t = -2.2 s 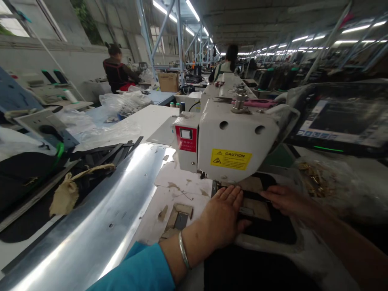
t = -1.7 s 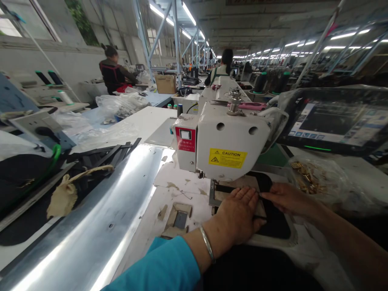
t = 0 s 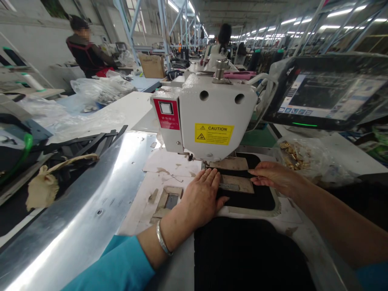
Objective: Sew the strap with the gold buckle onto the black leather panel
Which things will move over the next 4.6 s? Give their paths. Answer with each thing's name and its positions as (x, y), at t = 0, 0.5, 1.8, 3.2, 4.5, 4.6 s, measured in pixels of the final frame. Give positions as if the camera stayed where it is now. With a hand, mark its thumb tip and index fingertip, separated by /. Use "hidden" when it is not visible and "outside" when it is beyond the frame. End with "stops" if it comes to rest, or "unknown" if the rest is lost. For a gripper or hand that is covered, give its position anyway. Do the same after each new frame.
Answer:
black strap with gold buckle: (235, 173) (235, 172) (231, 172) (228, 172) (210, 170) (210, 171)
left hand: (228, 198)/(220, 173) (227, 197)/(220, 173) (261, 202)/(252, 178) (213, 187)/(204, 173) (174, 113)/(171, 92) (173, 113)/(170, 92)
right hand: (249, 172)/(255, 172) (245, 172)/(254, 172) (247, 173)/(253, 175) (246, 173)/(251, 176) (227, 171)/(231, 174) (227, 171)/(229, 175)

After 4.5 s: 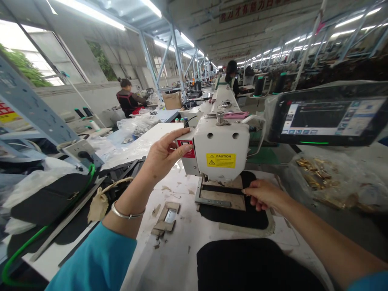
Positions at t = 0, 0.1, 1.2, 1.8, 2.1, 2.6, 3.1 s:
black strap with gold buckle: (226, 190) (226, 190) (232, 190) (243, 191) stops
thin black sewing thread: hidden hidden hidden (242, 168) (260, 171) (250, 144) (309, 174)
left hand: (191, 147)/(189, 132) (190, 147)/(188, 131) (198, 194)/(196, 193) (212, 202)/(212, 204) (203, 203)/(203, 206) (214, 212)/(214, 216) (204, 214)/(205, 218)
right hand: (244, 191)/(247, 195) (243, 191)/(246, 195) (248, 190)/(248, 187) (241, 170)/(236, 171) (279, 177)/(273, 178) (258, 148)/(249, 142) (327, 154)/(330, 154)

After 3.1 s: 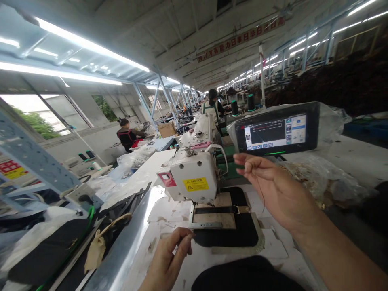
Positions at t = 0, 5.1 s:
left hand: (190, 238)/(193, 243) (226, 181)/(217, 173)
right hand: (254, 171)/(251, 172) (211, 200)/(213, 207)

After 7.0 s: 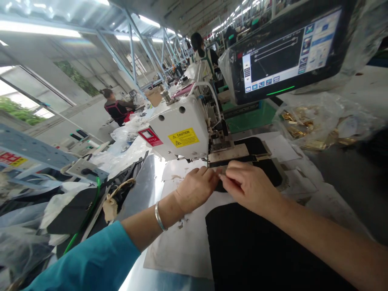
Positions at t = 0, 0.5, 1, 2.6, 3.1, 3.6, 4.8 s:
pink-handled scissors: (181, 91) (181, 91) (181, 91) (181, 91) (205, 126) (238, 174) (244, 150)
left hand: (214, 180)/(216, 174) (220, 146)/(215, 151) (214, 139)/(209, 146) (237, 243)/(228, 238) (184, 192)/(183, 198) (182, 200)/(184, 206) (196, 170)/(199, 173)
right hand: (222, 176)/(230, 189) (232, 148)/(231, 154) (211, 155)/(204, 153) (282, 128)/(271, 126) unknown

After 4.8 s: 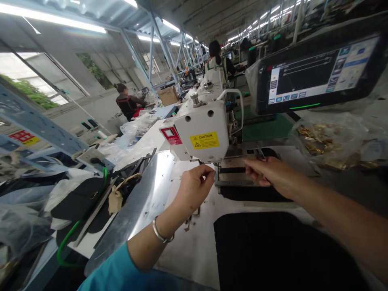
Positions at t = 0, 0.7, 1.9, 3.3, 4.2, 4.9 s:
pink-handled scissors: (262, 160) (232, 158) (232, 158) (232, 157) (236, 155) (232, 158)
left hand: (211, 174)/(213, 177) (214, 168)/(216, 167) (212, 171)/(213, 170) (207, 173)/(210, 173) (211, 172)/(212, 172) (215, 169)/(214, 171)
right hand: (244, 159)/(252, 171) (221, 164)/(221, 164) (221, 164)/(224, 165) (221, 163)/(224, 164) (226, 163)/(228, 163) (223, 166)/(222, 164)

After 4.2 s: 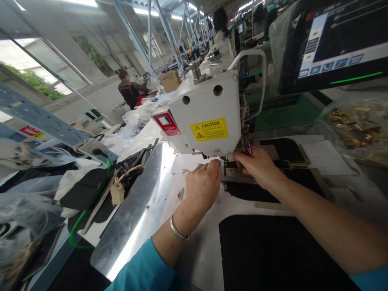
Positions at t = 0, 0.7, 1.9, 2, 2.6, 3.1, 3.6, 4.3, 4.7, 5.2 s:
left hand: (216, 167)/(217, 167) (221, 164)/(220, 165) (225, 162)/(228, 165) (226, 161)/(228, 168) (226, 158)/(227, 164) (226, 160)/(226, 166) (227, 159)/(227, 166) (227, 158)/(227, 165) (225, 156)/(225, 164) (225, 159)/(224, 166)

